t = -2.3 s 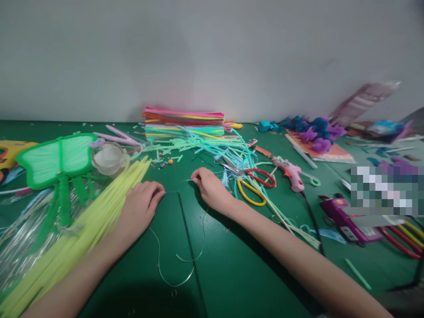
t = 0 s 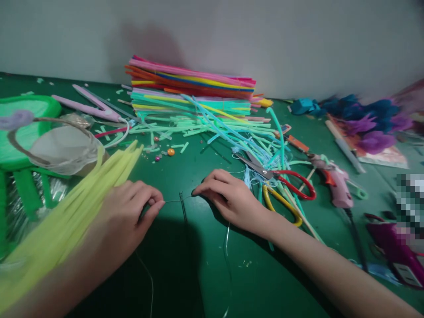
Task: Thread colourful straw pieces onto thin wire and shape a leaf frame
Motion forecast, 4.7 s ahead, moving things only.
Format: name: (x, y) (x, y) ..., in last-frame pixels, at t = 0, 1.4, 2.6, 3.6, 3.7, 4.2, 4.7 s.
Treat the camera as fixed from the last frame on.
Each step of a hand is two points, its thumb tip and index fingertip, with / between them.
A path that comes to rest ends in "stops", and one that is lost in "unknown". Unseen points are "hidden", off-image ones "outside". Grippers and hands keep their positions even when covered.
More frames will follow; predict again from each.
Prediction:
thin clear thread: (180, 201) (177, 189) stops
left hand: (163, 201)/(159, 206) (160, 189)/(155, 196) (159, 187)/(157, 194) (161, 186)/(158, 192) stops
right hand: (206, 190)/(194, 194) (203, 181)/(192, 185) stops

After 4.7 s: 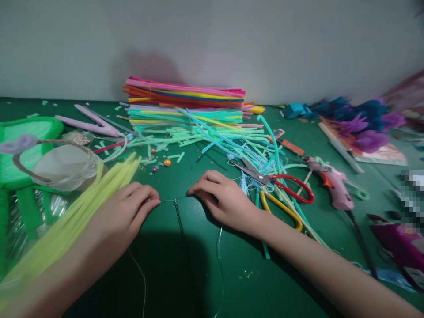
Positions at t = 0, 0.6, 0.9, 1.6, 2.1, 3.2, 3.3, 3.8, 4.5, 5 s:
left hand: (159, 199)/(157, 204) (159, 199)/(155, 204) (162, 204)/(165, 197) (178, 244)/(182, 212) (178, 244)/(181, 212) (177, 245)/(183, 212) (178, 245)/(183, 212) (172, 240)/(174, 206) (156, 201)/(152, 199) (157, 201)/(154, 198)
right hand: (199, 191)/(188, 195) (193, 197)/(186, 194) (189, 197)/(183, 195) (188, 194)/(180, 195) (186, 194)/(179, 193) (188, 194)/(180, 198) (188, 194)/(181, 197) (188, 193)/(180, 196) (187, 193)/(187, 195) (187, 192)/(187, 194)

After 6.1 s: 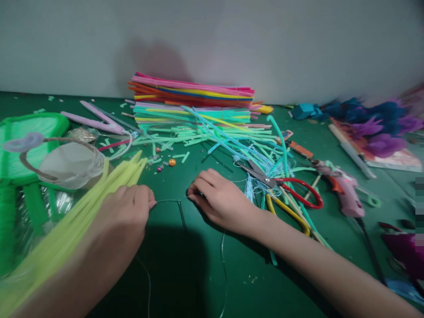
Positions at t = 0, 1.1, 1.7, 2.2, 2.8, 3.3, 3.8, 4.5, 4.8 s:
left hand: (148, 201)/(149, 212) (158, 203)/(152, 216) (156, 204)/(153, 212) (167, 200)/(167, 205) (166, 199)/(166, 206) (167, 200)/(167, 205) (162, 222)/(170, 214) (183, 241)/(186, 224) (184, 241)/(187, 225)
right hand: (192, 193)/(191, 196) (190, 194)/(190, 195) (190, 195)/(190, 196) (190, 194)/(190, 196) (189, 195)/(190, 196) (189, 196)/(188, 196) (190, 210)/(179, 201) (187, 217)/(179, 204) (188, 214)/(178, 203)

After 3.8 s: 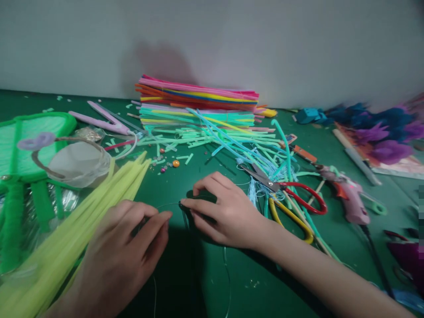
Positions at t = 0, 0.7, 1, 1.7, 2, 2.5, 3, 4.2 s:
left hand: (165, 222)/(174, 215) (186, 242)/(189, 226) (187, 242)/(189, 227) (186, 242)/(190, 226) (187, 242)/(190, 225) (185, 240)/(189, 225) stops
right hand: (194, 212)/(182, 202) (191, 219)/(183, 205) (191, 215)/(182, 204) (189, 218)/(184, 205) (189, 218)/(184, 205) (191, 215)/(181, 205) (188, 217)/(184, 205) (189, 221)/(183, 206)

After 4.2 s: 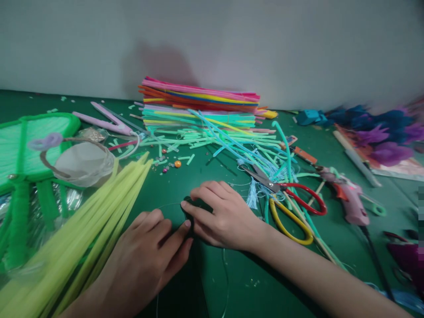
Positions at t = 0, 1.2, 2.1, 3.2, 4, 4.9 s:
left hand: (187, 238)/(190, 227) (184, 237)/(189, 225) (183, 236)/(190, 225) (172, 199)/(171, 203) (175, 200)/(173, 201) (177, 200)/(180, 199)
right hand: (190, 221)/(184, 205) (192, 219)/(183, 205) (191, 205)/(184, 200) (186, 204)/(185, 203) (186, 199)/(183, 202) (191, 198)/(187, 200)

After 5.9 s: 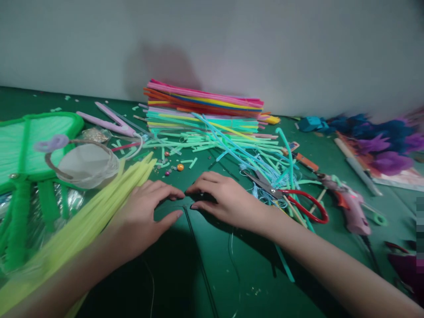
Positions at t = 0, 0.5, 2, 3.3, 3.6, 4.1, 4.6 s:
dark green wire stem: (199, 261) (203, 273) hidden hidden hidden hidden hidden
right hand: (194, 205)/(187, 196) (209, 210)/(203, 204) unknown

